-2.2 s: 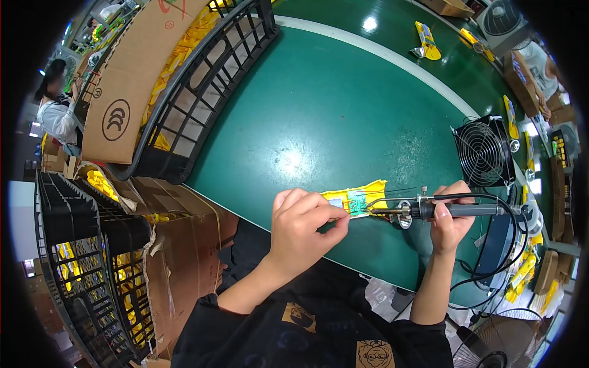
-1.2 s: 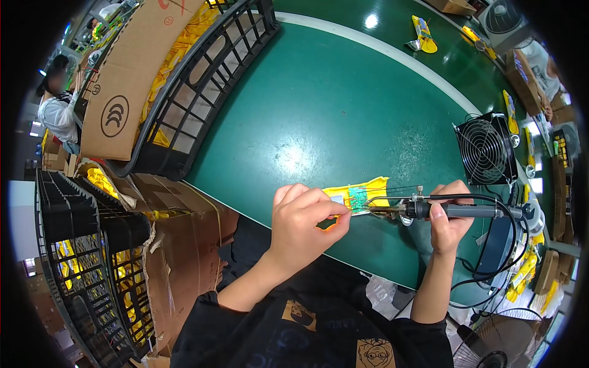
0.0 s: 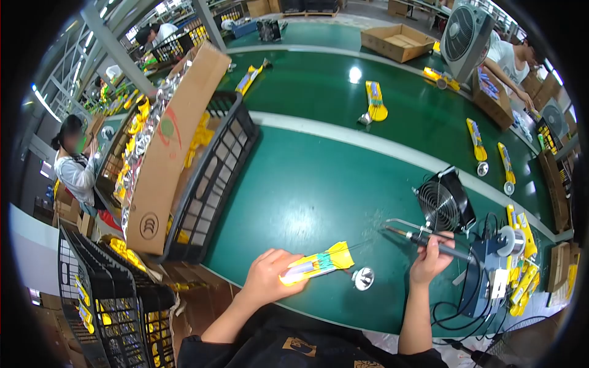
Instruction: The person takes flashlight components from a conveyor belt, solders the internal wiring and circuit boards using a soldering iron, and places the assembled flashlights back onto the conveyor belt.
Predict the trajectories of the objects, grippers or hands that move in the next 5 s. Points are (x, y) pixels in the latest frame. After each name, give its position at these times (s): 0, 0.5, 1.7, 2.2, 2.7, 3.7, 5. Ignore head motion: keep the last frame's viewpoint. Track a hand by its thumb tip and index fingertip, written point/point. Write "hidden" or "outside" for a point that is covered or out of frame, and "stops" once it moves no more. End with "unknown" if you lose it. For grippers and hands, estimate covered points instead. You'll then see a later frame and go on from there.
soldering iron: (431, 243) (431, 240) (447, 247) (441, 250) (440, 248) (423, 251) (370, 285)
yellow flashlight assembly: (318, 264) (317, 71) (285, 92) stops
yellow flashlight assembly: (375, 101) (375, 101) (342, 162) (303, 293) (315, 287) (312, 287) (304, 285)
left hand: (302, 274)/(300, 251) (318, 84)/(306, 78) (330, 152)/(346, 148) (304, 273)/(326, 271) (306, 300)/(311, 275) (309, 291)/(308, 289) (303, 295)/(299, 294)
right hand: (435, 237)/(434, 240) (431, 235)/(432, 238) (441, 236)/(442, 238) (443, 241)/(444, 241) (443, 242)/(444, 242) (431, 248)/(432, 246) (365, 284)/(372, 282)

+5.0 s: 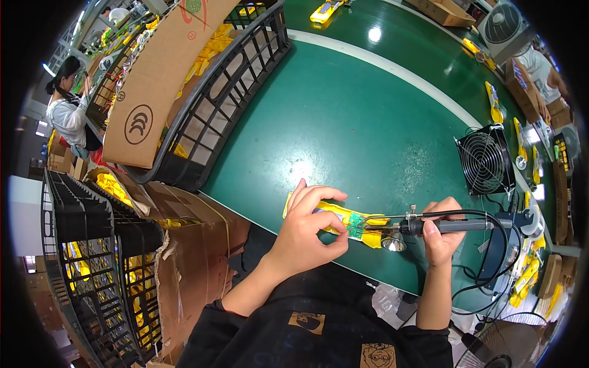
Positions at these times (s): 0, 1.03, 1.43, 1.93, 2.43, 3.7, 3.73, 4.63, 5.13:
soldering iron: (429, 226) (423, 227) (432, 225) (449, 209) (455, 206) (429, 225) (429, 225) (425, 226) (423, 226)
left hand: (340, 233)/(338, 232) (342, 230)/(337, 231) (342, 229)/(338, 230) (337, 228)/(338, 225) (297, 263)/(308, 257) (338, 241)/(338, 233) stops
right hand: (424, 224)/(430, 223) (418, 224)/(425, 223) (429, 221)/(434, 218) (457, 204)/(458, 200) (466, 200)/(465, 198) (426, 223)/(432, 220) (426, 223)/(431, 220) unknown

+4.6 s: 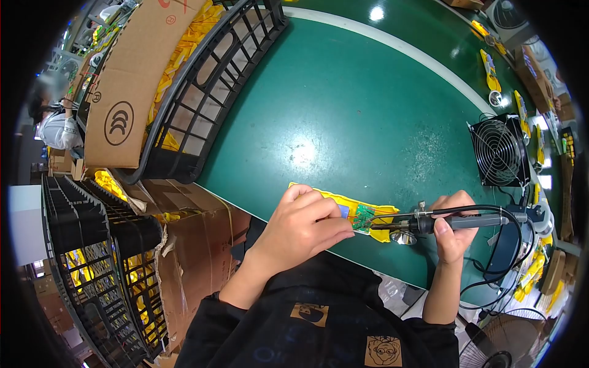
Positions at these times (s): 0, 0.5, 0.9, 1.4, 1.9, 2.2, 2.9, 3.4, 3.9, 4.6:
soldering iron: (439, 223) (436, 223) (438, 224) (437, 224) (449, 222) (459, 213) (478, 187) (489, 184) stops
yellow flashlight assembly: (349, 213) (348, 213) (349, 213) (349, 214) (349, 212) (349, 212) (349, 214) (369, 41) outside outside
yellow flashlight assembly: (490, 71) (490, 71) (490, 71) (490, 71) (490, 71) (490, 71) (490, 71) (490, 71) (490, 71) (480, 58)
left hand: (346, 237)/(344, 229) (346, 236)/(345, 228) (346, 234)/(345, 227) (346, 235)/(345, 228) (346, 234)/(345, 226) (345, 236)/(347, 227) (334, 228)/(345, 201) (382, 40)/(373, 20) outside (461, 54)/(462, 44)

